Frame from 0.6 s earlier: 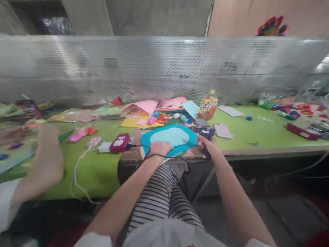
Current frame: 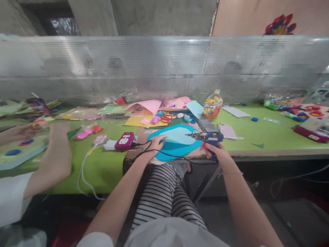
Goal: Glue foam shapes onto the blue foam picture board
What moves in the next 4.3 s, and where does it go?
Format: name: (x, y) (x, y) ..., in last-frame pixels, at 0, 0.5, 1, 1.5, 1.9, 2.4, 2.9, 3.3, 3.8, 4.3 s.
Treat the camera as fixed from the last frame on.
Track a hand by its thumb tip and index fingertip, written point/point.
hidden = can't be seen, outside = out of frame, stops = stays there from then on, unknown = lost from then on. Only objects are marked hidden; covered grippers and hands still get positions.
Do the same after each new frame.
dark blue hot glue gun: (211, 138) (180, 142) (185, 145) (199, 145) (194, 149) (202, 146) (214, 144) (212, 133) (209, 133) (211, 137)
left hand: (164, 141)/(167, 138) (163, 140)/(166, 140) (162, 140)/(165, 139) (162, 141)/(166, 138) (166, 144)/(170, 144) (166, 144)/(170, 144) (165, 148)/(168, 150) (193, 153)/(192, 143) (186, 149)/(183, 138) (183, 146)/(183, 147)
right hand: (204, 143)/(202, 148) (177, 148)/(180, 149) (183, 151)/(186, 152) (194, 151)/(195, 147) (190, 154)/(191, 154) (196, 150)/(197, 145) (207, 147)/(207, 147) (205, 133)/(204, 139) (203, 134)/(203, 141) (204, 140)/(204, 146)

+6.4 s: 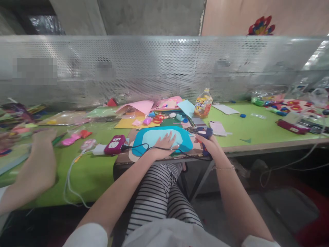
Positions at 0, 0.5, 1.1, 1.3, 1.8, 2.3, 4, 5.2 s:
dark blue hot glue gun: (203, 132) (202, 133) (202, 136) (203, 135) (201, 137) (200, 139) (207, 138) (171, 145)
left hand: (180, 149)/(178, 138) (170, 130)/(173, 126) (185, 145)/(179, 141) (182, 142)/(180, 141) (177, 138)/(177, 142) (178, 138)/(178, 142) (160, 151)/(158, 150) (155, 145)/(158, 144)
right hand: (196, 134)/(197, 141) (196, 136)/(196, 141) (196, 139)/(196, 143) (196, 138)/(197, 143) (194, 141)/(195, 146) (194, 144)/(198, 149) (200, 138)/(199, 144) (166, 151)/(170, 157)

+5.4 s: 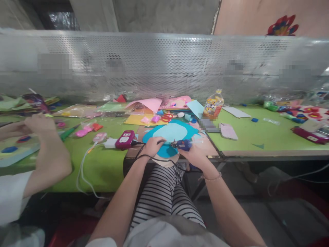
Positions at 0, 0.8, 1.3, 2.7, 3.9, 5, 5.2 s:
dark blue hot glue gun: (184, 145) (206, 139) (204, 139) (202, 148) (204, 147) (213, 135) (214, 135)
left hand: (164, 142)/(167, 142) (173, 147)/(175, 140) (171, 147)/(170, 137) (175, 143)/(174, 145) (172, 147)/(177, 146) (180, 148)/(180, 136) (172, 150)/(171, 140)
right hand: (178, 150)/(180, 151) (198, 138)/(198, 143) (197, 140)/(197, 143) (195, 153)/(196, 150) (198, 152)/(199, 152) (204, 139)/(203, 143) (206, 140)/(204, 144)

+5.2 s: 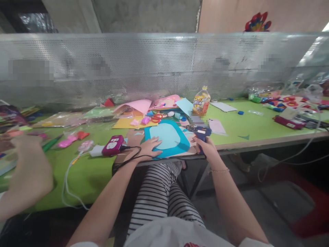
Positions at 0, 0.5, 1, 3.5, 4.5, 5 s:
left hand: (163, 152)/(162, 141) (170, 148)/(165, 148) (164, 144)/(165, 146) (168, 142)/(169, 144) (184, 149)/(181, 137) (188, 147)/(183, 136)

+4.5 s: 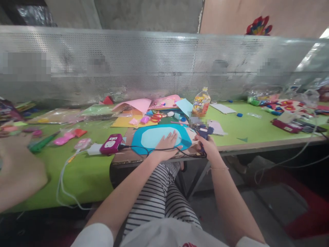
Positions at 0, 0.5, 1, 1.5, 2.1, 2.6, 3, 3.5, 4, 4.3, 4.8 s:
dark blue hot glue gun: (204, 131) (205, 132) (205, 132) (203, 132) (197, 137) (191, 139) (192, 139) (194, 139) (201, 130) (201, 131) (199, 130)
left hand: (182, 149)/(180, 137) (186, 148)/(182, 137) (179, 144)/(176, 143) (173, 140)/(174, 141) (172, 140)/(173, 142) (172, 141)/(174, 141) (173, 141)/(173, 144) (174, 144)/(175, 144) (181, 147)/(181, 137) (177, 143)/(175, 130) (159, 151)/(156, 142)
right hand: (196, 135)/(195, 140) (197, 135)/(198, 138) (196, 136)/(196, 140) (195, 138)/(195, 142) (192, 143)/(195, 149) (187, 145)/(190, 147) unknown

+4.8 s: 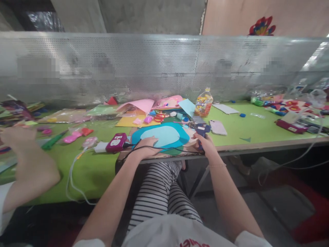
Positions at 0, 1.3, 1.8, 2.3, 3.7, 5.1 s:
dark blue hot glue gun: (202, 129) (192, 137) hidden hidden (201, 134) (180, 144)
left hand: (163, 150)/(159, 141) (173, 138)/(171, 140) (170, 140)/(172, 141) (170, 140)/(171, 141) (183, 148)/(182, 137) (164, 144)/(166, 143)
right hand: (195, 133)/(195, 137) (188, 144)/(190, 146) unknown

